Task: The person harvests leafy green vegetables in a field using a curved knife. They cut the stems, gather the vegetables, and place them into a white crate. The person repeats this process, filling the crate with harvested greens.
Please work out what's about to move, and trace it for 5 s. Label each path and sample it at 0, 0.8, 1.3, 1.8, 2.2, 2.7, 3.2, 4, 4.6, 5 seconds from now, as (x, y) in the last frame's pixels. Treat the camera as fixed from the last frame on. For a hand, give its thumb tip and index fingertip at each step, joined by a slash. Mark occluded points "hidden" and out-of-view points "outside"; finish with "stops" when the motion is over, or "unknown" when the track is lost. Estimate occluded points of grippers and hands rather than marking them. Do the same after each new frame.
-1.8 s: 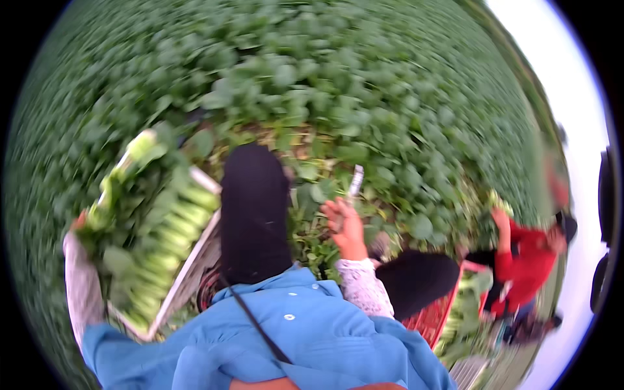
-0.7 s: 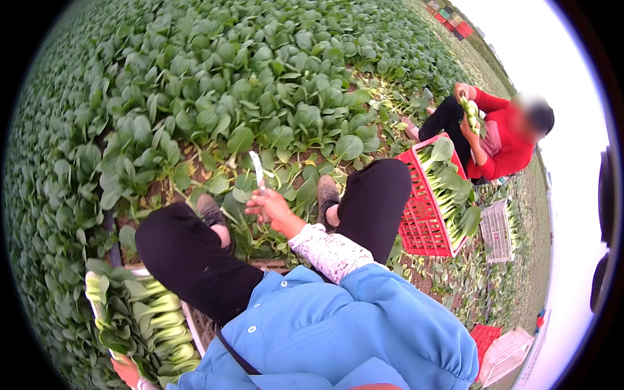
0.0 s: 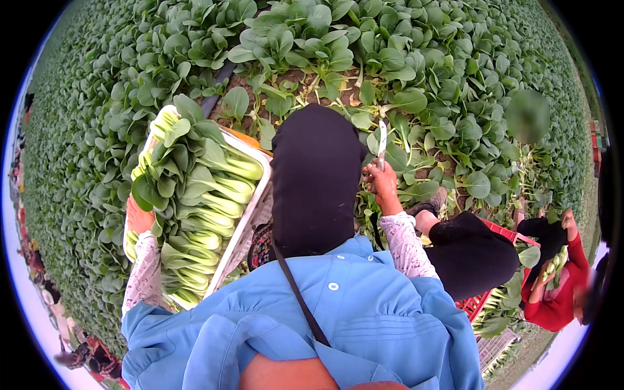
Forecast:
curved knife: (382, 150) (376, 121) (379, 98) (371, 96) (368, 90) (400, 85) (385, 78) (368, 84) (364, 77) (376, 83)
bunch of bok choy: hidden (384, 62) (368, 59) (361, 60) (360, 62) (372, 70) (367, 81) (360, 60) (351, 62) (342, 73)
left hand: (148, 205)/(131, 194) (364, 83)/(382, 73) (349, 73)/(365, 64) (349, 67)/(357, 61) (346, 68)/(354, 63) (347, 73)/(355, 69) (372, 95)/(370, 85) (349, 72)/(351, 69) (342, 74)/(342, 72) (332, 91)/(343, 77)
right hand: (369, 165)/(372, 160) (373, 133)/(376, 127) (375, 108)/(381, 102) (367, 105)/(371, 98) (365, 97)/(370, 91) (383, 100)/(391, 93) (379, 92)/(377, 91) (364, 92)/(370, 85) (359, 80)/(360, 77) (369, 96)/(370, 93)

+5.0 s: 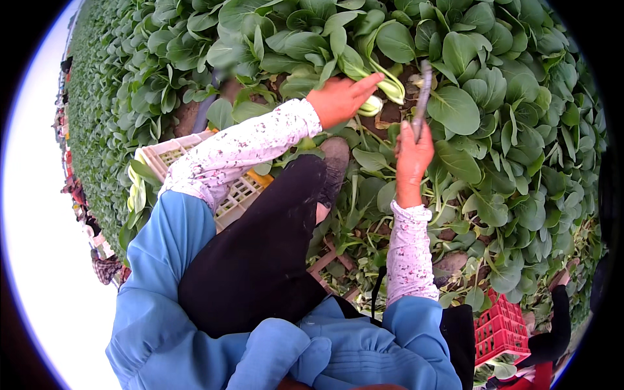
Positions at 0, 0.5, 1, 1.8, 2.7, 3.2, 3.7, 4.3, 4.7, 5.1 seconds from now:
curved knife: (422, 102) (445, 109) (445, 127) (415, 129) (380, 78) (360, 79) (401, 91) (412, 111) (435, 100) (418, 99)
bunch of bok choy: (366, 83) (384, 154) (388, 163) (381, 102) (330, 65) (330, 70) (345, 114) (356, 132) (328, 119) (362, 130)
left hand: (351, 105)/(371, 85) (375, 168)/(410, 141) (380, 155)/(410, 153) (375, 110)/(384, 95) (321, 76)/(329, 49) (321, 80)/(327, 55) (341, 143)/(355, 88) (353, 149)/(363, 121) (345, 103)/(348, 106) (374, 124)/(378, 107)
right hand: (404, 123)/(411, 114) (419, 142)/(431, 126) (419, 149)/(428, 134) (402, 161)/(415, 143) (379, 104)/(388, 82) (356, 95)/(359, 81) (395, 92)/(394, 83) (401, 126)/(401, 118) (410, 136)/(411, 118) (392, 132)/(400, 115)

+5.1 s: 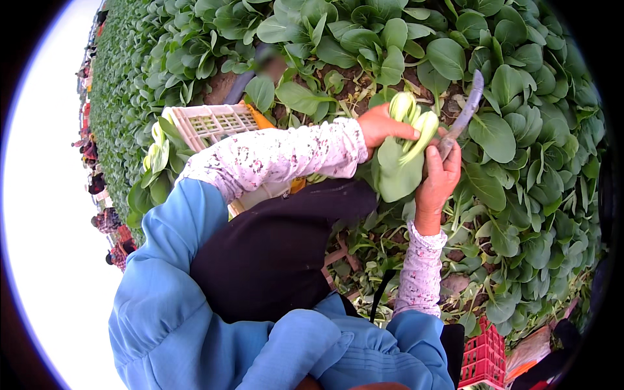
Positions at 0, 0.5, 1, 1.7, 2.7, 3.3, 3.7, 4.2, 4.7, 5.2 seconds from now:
curved knife: (462, 119) (402, 96) (387, 107) (577, 176) outside outside outside (163, 364) (187, 263) (194, 250)
bunch of bok choy: (405, 136) (372, 89) (359, 82) (458, 177) (196, 322) (149, 318) (160, 278) (182, 256) (176, 253) (173, 259)
loose bok choy leaf stalk: hidden hidden hidden hidden (266, 328) (188, 351) (178, 292) (203, 265) stops
left hand: (418, 133)/(424, 118) (350, 92)/(360, 83) (344, 88)/(353, 78) (412, 197)/(472, 190) (217, 359)/(166, 317) (158, 317)/(131, 305) (155, 263)/(150, 261) (179, 253)/(177, 245) (180, 241)/(155, 237) (179, 251)/(155, 245)
right hand: (432, 146)/(442, 131) (400, 114)/(408, 97) (385, 121)/(391, 104) (533, 177)/(552, 157) (190, 371)/(156, 355) (195, 366)/(169, 353) (184, 354)/(159, 341) (180, 328)/(158, 308) (202, 282)/(203, 273) (208, 269)/(209, 263)

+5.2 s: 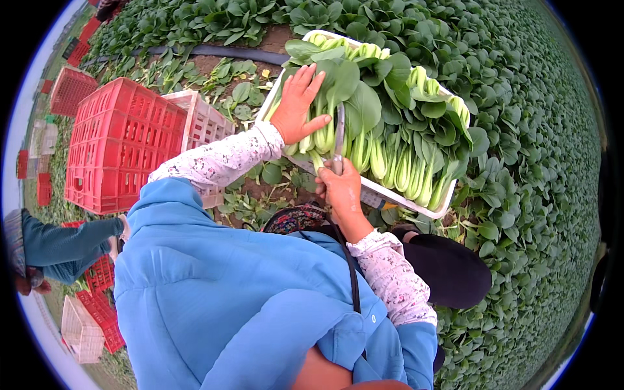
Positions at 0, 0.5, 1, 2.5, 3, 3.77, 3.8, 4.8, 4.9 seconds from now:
curved knife: (339, 141) (344, 154) (374, 198) (453, 85) (433, 84) outside outside (358, 358) (359, 361)
bunch of bok choy: (320, 113) (318, 119) (318, 113) (336, 127) (336, 127) hidden hidden hidden hidden
loose bok choy leaf stalk: (317, 161) (320, 166) (351, 210) hidden hidden hidden hidden hidden hidden
left hand: (328, 117)/(322, 73) (320, 132)/(316, 96) (337, 131)/(316, 86) (375, 86)/(382, 59) (350, 79)/(360, 53) (489, 102)/(500, 95) (508, 132)/(520, 128) (398, 348)/(398, 356) (392, 353)/(393, 361)
right hand: (321, 168)/(325, 165) (326, 179)/(329, 172) (355, 232)/(358, 228) (446, 104)/(453, 102) (427, 107)/(434, 102) outside outside (352, 351)/(350, 351) (357, 355)/(355, 356)

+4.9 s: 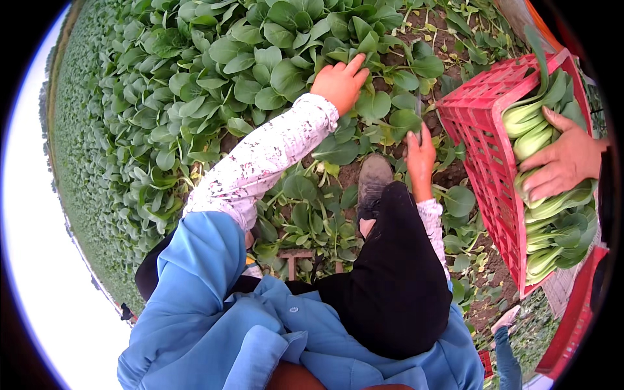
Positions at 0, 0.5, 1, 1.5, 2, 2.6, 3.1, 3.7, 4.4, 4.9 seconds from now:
curved knife: (419, 112) (403, 101) (389, 87) (384, 90) (385, 97) (377, 110) (390, 118) (398, 108) (359, 105) (362, 90)
bunch of bok choy: (371, 47) (363, 42) (361, 39) (357, 42) (356, 47) (350, 67) (344, 127) (341, 89) (330, 101) (341, 123)
left hand: (355, 90)/(364, 71) (374, 71)/(375, 66) (367, 61)/(368, 57) (356, 60)/(355, 54) (360, 62)/(349, 49) (347, 87)/(341, 69) (355, 152)/(344, 121) (338, 104)/(333, 85) (318, 117)/(321, 96) (327, 136)/(340, 109)
right hand: (409, 135)/(416, 124) (397, 118)/(403, 107) (387, 100)/(386, 93) (383, 96)/(382, 88) (384, 117)/(387, 108) (376, 122)/(379, 113) (387, 149)/(388, 123) (396, 124)/(397, 114) (359, 112)/(360, 100) (366, 105)/(367, 90)

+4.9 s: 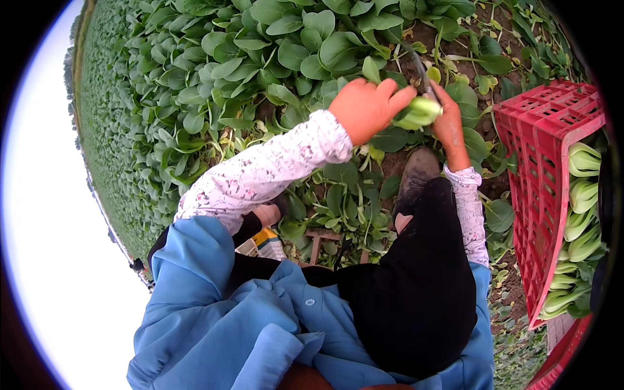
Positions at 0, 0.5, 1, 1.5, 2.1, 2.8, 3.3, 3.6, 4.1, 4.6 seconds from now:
curved knife: (423, 76) (399, 75) (400, 87) (354, 40) (128, 211) (141, 251) (153, 202) (163, 184) (179, 166) (164, 109)
bunch of bok choy: (408, 111) (375, 76) (372, 82) (278, 135) (185, 261) (177, 299) (217, 334) (241, 303) stops
left hand: (381, 119)/(401, 93) (357, 89)/(361, 66) (355, 98)/(356, 80) (287, 177)/(282, 132) (199, 285)/(178, 240) (187, 312)/(171, 292) (211, 334)/(216, 331) (234, 297)/(245, 312) (222, 305)/(229, 310) (232, 309)/(232, 303)
right hand: (425, 92)/(428, 77) (399, 85)/(400, 75) (401, 104)/(402, 93) (367, 98)/(351, 60) (151, 226)/(153, 206) (151, 258)/(154, 244) (160, 213)/(166, 196) (171, 196)/(179, 178) (184, 177)/(192, 161) (178, 130)/(192, 108)

